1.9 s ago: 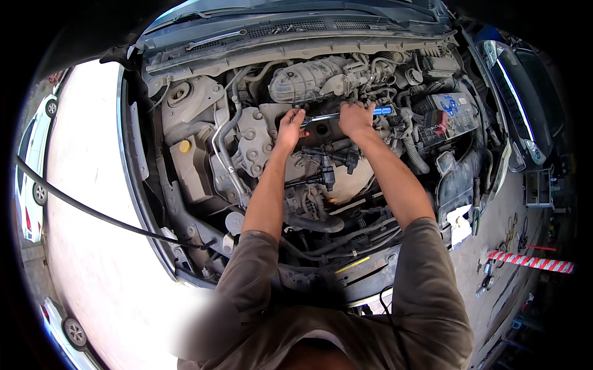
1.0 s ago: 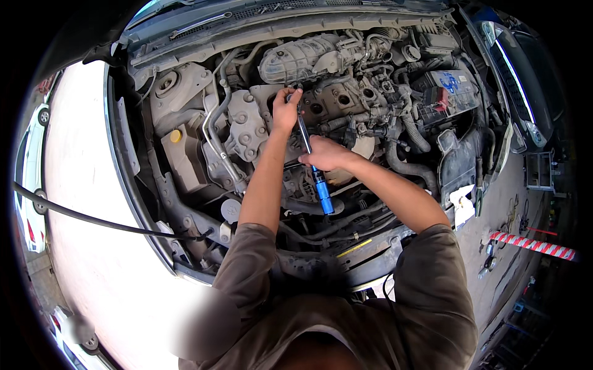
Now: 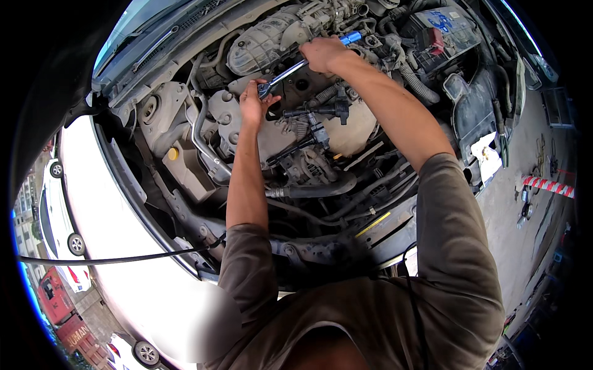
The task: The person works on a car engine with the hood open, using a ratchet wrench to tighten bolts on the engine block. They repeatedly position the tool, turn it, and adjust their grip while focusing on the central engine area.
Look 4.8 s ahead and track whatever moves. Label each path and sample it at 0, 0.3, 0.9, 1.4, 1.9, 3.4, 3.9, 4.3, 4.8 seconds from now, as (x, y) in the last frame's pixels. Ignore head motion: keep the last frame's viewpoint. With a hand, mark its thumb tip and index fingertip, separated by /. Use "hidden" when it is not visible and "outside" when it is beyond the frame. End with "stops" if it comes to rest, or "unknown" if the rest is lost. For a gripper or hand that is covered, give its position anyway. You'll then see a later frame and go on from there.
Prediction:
chrome ratchet torque wrench with blue handle: (310, 59) (324, 116) (305, 59) (321, 82) (313, 128) (313, 75) (316, 107) (285, 150) (311, 134)
left hand: (253, 80)/(265, 82) (259, 87)/(262, 89) (265, 87)/(270, 84) (259, 78)/(270, 79) (269, 81)/(274, 74) (257, 78)/(263, 80) (261, 84)/(268, 80) (276, 80)/(281, 76) (270, 75)/(278, 81)
right hand: (316, 64)/(312, 59) (322, 125)/(321, 113) (311, 64)/(306, 50) (340, 92)/(354, 76) (329, 157)/(336, 156) (352, 78)/(351, 65) (345, 126)/(357, 129) (288, 195)/(287, 189) (333, 174)/(336, 172)

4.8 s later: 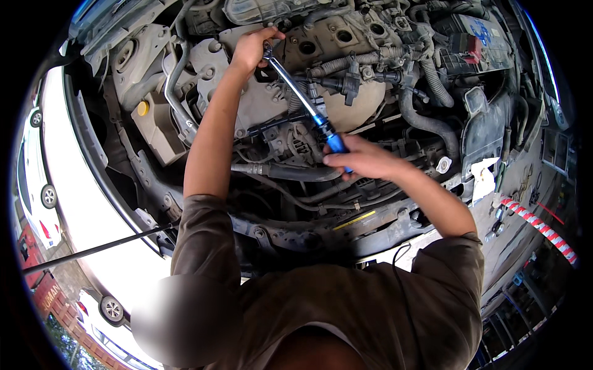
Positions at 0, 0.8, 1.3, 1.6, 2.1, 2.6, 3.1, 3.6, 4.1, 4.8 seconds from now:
chrome ratchet torque wrench with blue handle: (309, 106) (329, 46) (322, 88) (267, 118) (318, 94) (321, 23) (330, 60) (325, 82) (323, 91) (318, 97)
left hand: (274, 28)/(282, 37) (263, 30)/(274, 38) (271, 32)/(278, 27) (275, 32)/(282, 27) (268, 24)/(270, 25) (261, 28)/(265, 27) (264, 36)/(274, 30) (269, 36)/(278, 29) (273, 36)/(281, 29) (275, 34)/(283, 29)
right hand: (325, 159)/(327, 156) (377, 61)/(375, 48) (347, 127)/(354, 121) (257, 184)/(269, 156) (337, 137)/(338, 128) (366, 28)/(367, 17) (369, 82)/(377, 77) (350, 115)/(362, 119) (343, 123)/(354, 130) (335, 131)/(343, 139)

